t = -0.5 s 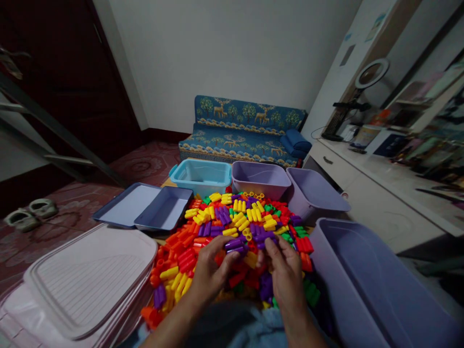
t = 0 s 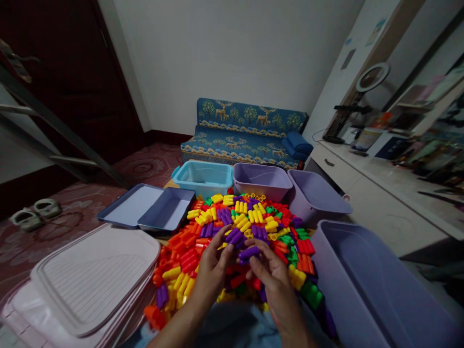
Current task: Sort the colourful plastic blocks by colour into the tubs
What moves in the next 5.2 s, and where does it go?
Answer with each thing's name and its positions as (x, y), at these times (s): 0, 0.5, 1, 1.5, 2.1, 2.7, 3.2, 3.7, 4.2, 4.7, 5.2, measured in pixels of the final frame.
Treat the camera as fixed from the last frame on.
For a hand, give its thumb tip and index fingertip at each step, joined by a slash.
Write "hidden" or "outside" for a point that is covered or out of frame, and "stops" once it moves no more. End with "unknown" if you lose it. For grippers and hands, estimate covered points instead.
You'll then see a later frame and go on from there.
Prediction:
purple blocks: (249, 253) (247, 249) (252, 253) (251, 250) (340, 241) (367, 300) stops
yellow blocks: hidden hidden hidden hidden (253, 263) (253, 263) (256, 255) (248, 238) (259, 234) (278, 212) (313, 201)
left hand: (234, 242)/(231, 227) (235, 248)/(238, 243) (238, 259)/(251, 252) (231, 248)/(233, 227) (226, 248)/(230, 231) stops
right hand: (252, 254)/(247, 246) (245, 253)/(250, 239) (243, 258)/(246, 242) (251, 252)/(252, 241) (346, 241)/(335, 234) (259, 254)/(258, 244) (254, 260)/(251, 246) (251, 242)/(247, 232) (258, 233)/(259, 227) (282, 214)/(286, 210) (290, 197)/(290, 194)

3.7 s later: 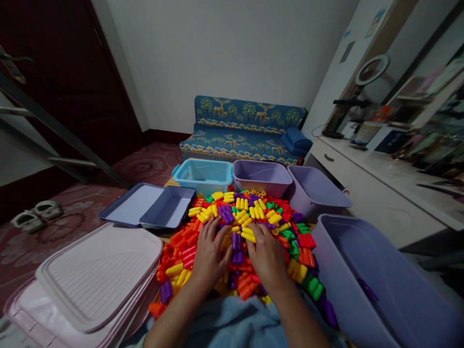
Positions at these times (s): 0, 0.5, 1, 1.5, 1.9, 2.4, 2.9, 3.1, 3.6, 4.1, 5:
yellow blocks: (249, 234) (260, 230) (279, 207) (314, 195) hidden hidden hidden hidden hidden hidden hidden
yellow blocks: hidden (257, 211) (257, 211) (257, 211) (254, 213) (253, 217) (249, 219) (245, 225) stops
left hand: (228, 244)/(232, 227) (228, 244)/(232, 227) (228, 245)/(231, 227) (228, 245)/(232, 228) (224, 248)/(232, 228) (241, 230)/(250, 217) (230, 214)/(231, 225) (239, 220)/(236, 234) (224, 230)/(225, 225) (224, 245)/(236, 235) (234, 234)/(236, 232)
right hand: (252, 237)/(248, 228) (259, 228)/(260, 223) (282, 209)/(286, 205) (291, 192)/(291, 189) (256, 224)/(250, 208) (259, 218)/(260, 214) (264, 218)/(265, 211) (255, 226)/(254, 217) (271, 230)/(268, 225) (248, 263)/(235, 253) (248, 241)/(248, 235)

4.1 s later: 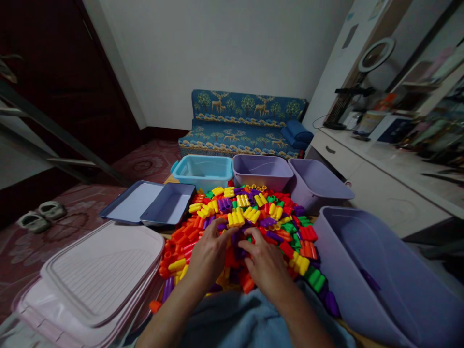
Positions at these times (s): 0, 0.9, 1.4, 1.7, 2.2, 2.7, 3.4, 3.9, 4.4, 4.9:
yellow blocks: (243, 217) (243, 217) (243, 217) (243, 217) (243, 217) (241, 221) (240, 220) (245, 222) (284, 189) hidden
purple blocks: (238, 238) (245, 232) (248, 236) (267, 230) (353, 256) stops
left hand: (225, 239)/(237, 229) (235, 228)/(237, 226) (242, 234)/(248, 227) (238, 233)/(245, 229) (227, 220)/(234, 214) (226, 226)/(240, 214) (235, 216)/(234, 208) (235, 222)/(240, 213) (240, 228)/(244, 223) (229, 217)/(234, 211)
right hand: (250, 256)/(236, 247) (249, 235)/(249, 229) (242, 242)/(242, 232) (271, 233)/(270, 230) (303, 217)/(289, 213) (251, 226)/(240, 210) (247, 222)/(246, 220) (245, 223)/(250, 213) (293, 184)/(287, 188) (266, 202)/(265, 200)

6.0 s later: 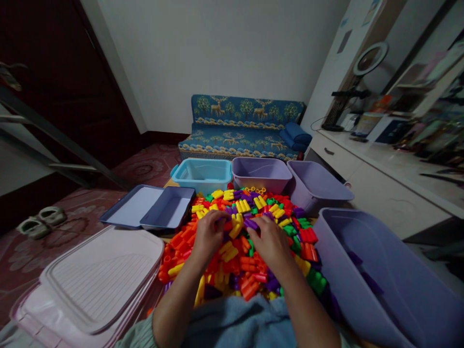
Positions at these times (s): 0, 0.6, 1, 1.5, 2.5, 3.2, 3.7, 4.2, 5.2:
purple blocks: (250, 223) (238, 225) (241, 200) hidden hidden hidden hidden hidden hidden
orange blocks: hidden hidden hidden hidden (224, 227) (223, 223) (219, 223) (224, 225) (209, 185)
red-orange blocks: hidden hidden hidden hidden (259, 243) (257, 241) (256, 243) (249, 228) hidden
left hand: (224, 220)/(231, 217) (234, 219)/(231, 218) (223, 218)/(225, 212) (220, 237)/(225, 221) (224, 238)/(224, 220) (224, 223)/(221, 217) (218, 220)/(216, 213) (223, 220)/(221, 212) (212, 185)/(208, 179)
right hand: (251, 227)/(248, 224) (234, 227)/(238, 215) (242, 194)/(243, 196) (249, 206)/(247, 201) (267, 252)/(258, 239) (255, 248)/(254, 228) (261, 249)/(254, 237) (249, 234)/(249, 218) (249, 235)/(250, 223)

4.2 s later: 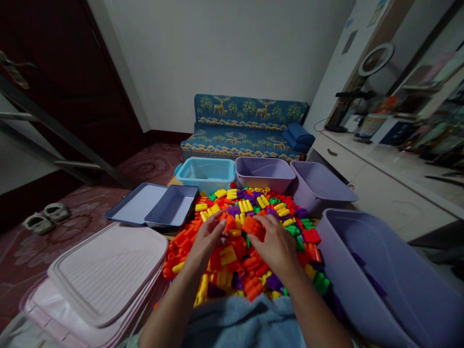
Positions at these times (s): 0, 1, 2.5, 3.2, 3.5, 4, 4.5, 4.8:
orange blocks: (228, 223) (213, 184) hidden hidden hidden hidden hidden hidden
left hand: (228, 219)/(225, 211) (216, 184)/(213, 178) (232, 224)/(230, 214) stops
right hand: (253, 233)/(252, 218) (253, 234)/(253, 223) (264, 208)/(257, 204) (255, 215)/(255, 200) (254, 217)/(253, 209) (256, 220)/(254, 216) (254, 219)/(248, 211) (258, 214)/(250, 208)

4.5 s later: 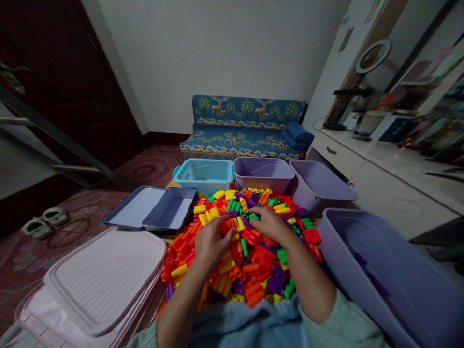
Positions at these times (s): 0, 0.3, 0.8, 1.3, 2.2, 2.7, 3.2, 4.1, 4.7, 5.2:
green blocks: (254, 217) (256, 218) (270, 202) (269, 204) (266, 214) (248, 224) (232, 225) (231, 237) (232, 217) (240, 199)
left hand: (233, 229)/(230, 217) (232, 228)/(230, 217) (232, 228)/(229, 216) (232, 228)/(229, 216) (232, 218)/(231, 211) (218, 213)/(237, 216) (225, 221)/(235, 222) (231, 224)/(237, 225) (232, 206)/(236, 203) (248, 190)/(246, 200)
right hand: (253, 221)/(247, 212) (257, 215)/(249, 210) (269, 203)/(268, 194) (265, 207)/(268, 204) (268, 206)/(265, 208) (262, 209)/(251, 209) (265, 218)/(239, 208) (257, 238)/(239, 223) (260, 210)/(242, 204) (251, 194)/(246, 192)

